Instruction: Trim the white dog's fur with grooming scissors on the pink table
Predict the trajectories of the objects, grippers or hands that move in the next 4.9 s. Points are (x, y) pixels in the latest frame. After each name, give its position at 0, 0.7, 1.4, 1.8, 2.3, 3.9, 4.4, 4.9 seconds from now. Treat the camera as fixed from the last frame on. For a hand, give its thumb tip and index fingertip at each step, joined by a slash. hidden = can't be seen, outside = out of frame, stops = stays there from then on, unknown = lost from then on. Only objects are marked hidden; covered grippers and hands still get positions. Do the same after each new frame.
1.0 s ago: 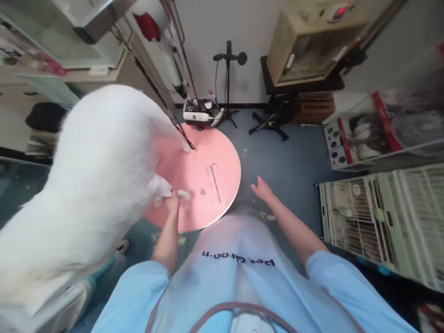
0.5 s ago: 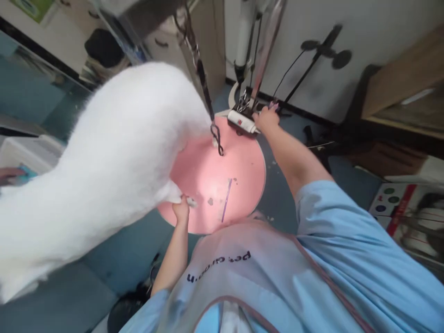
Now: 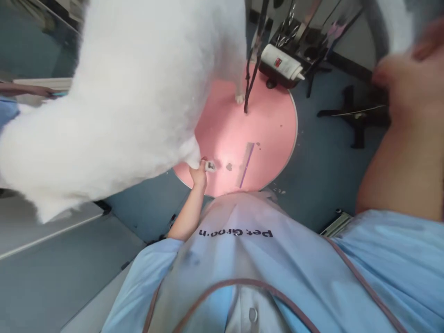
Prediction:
black and white electric clipper: (392, 26) (235, 180) (226, 177) (236, 179) (229, 178) (229, 187) (228, 193) (230, 186)
left hand: (204, 161)/(203, 158) (213, 173)/(214, 169) (211, 173)/(213, 168) (212, 173)/(214, 167) (209, 166)/(209, 160) unknown
right hand: (402, 75)/(387, 64) (224, 183)/(229, 178) (217, 184)/(220, 175) (224, 184)/(225, 174) (218, 175)/(220, 173) (220, 187)/(220, 185) (219, 191)/(221, 189) (219, 186)/(224, 183)

